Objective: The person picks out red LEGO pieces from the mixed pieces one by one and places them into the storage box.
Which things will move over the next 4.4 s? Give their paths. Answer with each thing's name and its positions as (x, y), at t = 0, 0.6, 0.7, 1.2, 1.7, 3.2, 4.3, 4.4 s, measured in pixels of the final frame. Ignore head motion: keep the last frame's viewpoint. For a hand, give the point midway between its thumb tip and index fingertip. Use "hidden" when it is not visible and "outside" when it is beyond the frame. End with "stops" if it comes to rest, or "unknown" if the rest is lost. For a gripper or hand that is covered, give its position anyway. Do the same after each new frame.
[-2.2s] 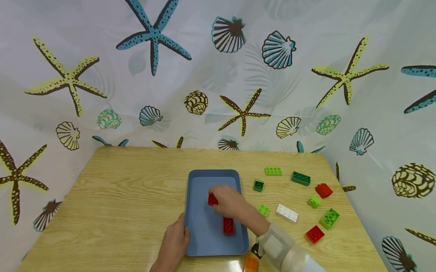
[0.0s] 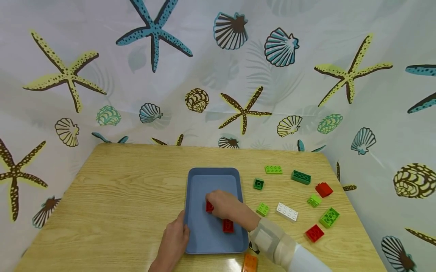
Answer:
red rectangular LEGO brick: (315, 233) (315, 233) (315, 233) (315, 233) hidden (312, 232) (310, 224) (306, 221)
right hand: (214, 205) (212, 202) (212, 199) (233, 195) (262, 203) (304, 227) (301, 222) (298, 219)

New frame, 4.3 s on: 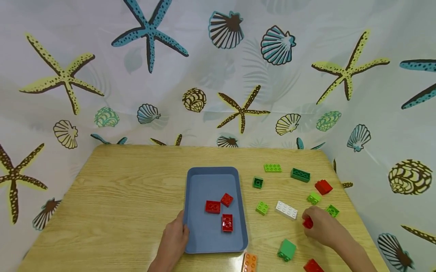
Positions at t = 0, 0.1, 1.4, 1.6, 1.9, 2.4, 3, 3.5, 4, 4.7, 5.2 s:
red rectangular LEGO brick: (308, 223) (304, 220) (248, 210) (239, 212) (227, 217) (212, 231) (207, 235) (205, 235) (207, 232) stops
right hand: (300, 221) (296, 218) (244, 209) (236, 211) (226, 213) (212, 227) (208, 232) (206, 230) (206, 229) (240, 214) (273, 222)

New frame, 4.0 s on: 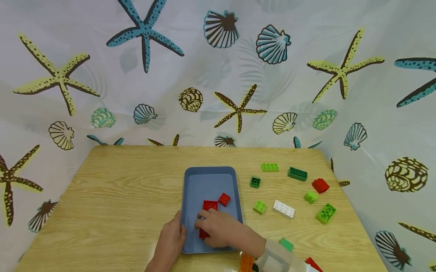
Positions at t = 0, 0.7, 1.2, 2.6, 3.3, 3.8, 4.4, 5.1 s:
long red LEGO piece: (313, 264) (313, 264) (313, 264) (313, 264) (309, 265) (309, 259) (296, 237) (268, 212)
right hand: (203, 229) (237, 214) (270, 222) (300, 258) (305, 265) (305, 258) (293, 235) (267, 211)

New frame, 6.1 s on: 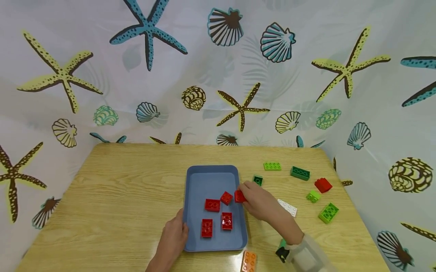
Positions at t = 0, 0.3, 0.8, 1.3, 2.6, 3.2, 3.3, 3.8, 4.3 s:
long red LEGO piece: (240, 196) (236, 192) (225, 188) (219, 186) (211, 188) (210, 189) (210, 189) (211, 189) (215, 187)
right hand: (241, 193) (237, 190) (227, 185) (221, 182) (213, 182) (212, 184) (213, 184) (212, 184) (220, 178)

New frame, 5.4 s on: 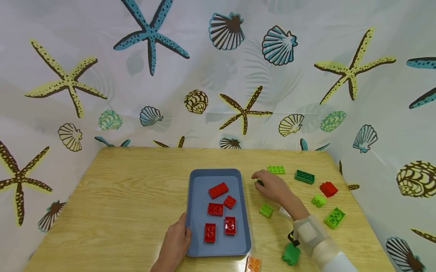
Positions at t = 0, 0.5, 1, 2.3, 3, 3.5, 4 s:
right hand: (253, 179) (271, 181) (287, 181) (312, 181) (317, 181) (318, 184) (320, 184)

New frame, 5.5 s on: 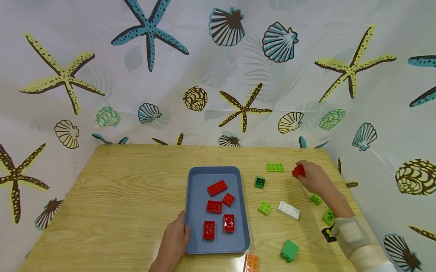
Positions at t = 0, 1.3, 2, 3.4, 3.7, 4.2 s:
red curved LEGO brick: (298, 172) (257, 173) (231, 180) (200, 192) (197, 195) (196, 197)
right hand: (295, 168) (254, 171) (231, 178) (202, 189) (199, 192) (198, 194)

